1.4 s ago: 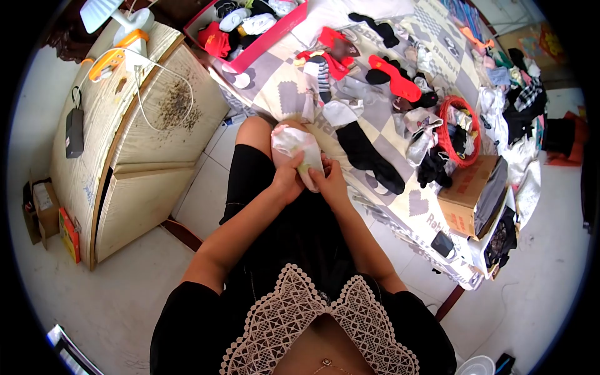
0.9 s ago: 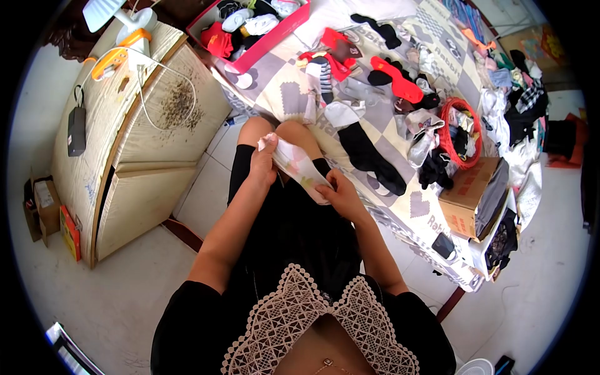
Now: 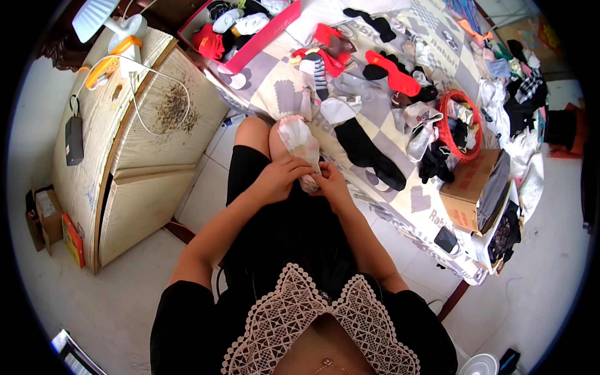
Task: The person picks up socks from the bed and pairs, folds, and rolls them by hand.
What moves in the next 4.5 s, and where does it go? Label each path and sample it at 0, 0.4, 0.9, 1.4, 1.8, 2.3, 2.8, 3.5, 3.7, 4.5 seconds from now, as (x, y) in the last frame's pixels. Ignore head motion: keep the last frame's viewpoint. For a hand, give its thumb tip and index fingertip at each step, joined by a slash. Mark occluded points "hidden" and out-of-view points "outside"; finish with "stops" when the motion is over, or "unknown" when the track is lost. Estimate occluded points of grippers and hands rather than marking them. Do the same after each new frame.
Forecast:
left hand: (293, 178)/(310, 170) (302, 181)/(308, 168) (306, 182)/(306, 170) (303, 175)/(297, 172) (304, 184)/(306, 174) (298, 170)/(295, 165) (298, 167)/(298, 156) (297, 163)/(297, 153) (293, 161)/(292, 153) (293, 157)/(293, 152)
right hand: (312, 171)/(314, 167) (321, 190)/(322, 166) (316, 183)/(319, 177) (311, 170)/(318, 170) (313, 170)/(316, 167) (310, 169)/(315, 166) (307, 163)/(313, 158) (304, 153)/(312, 157) (304, 157)/(310, 148) (307, 154)/(315, 152)

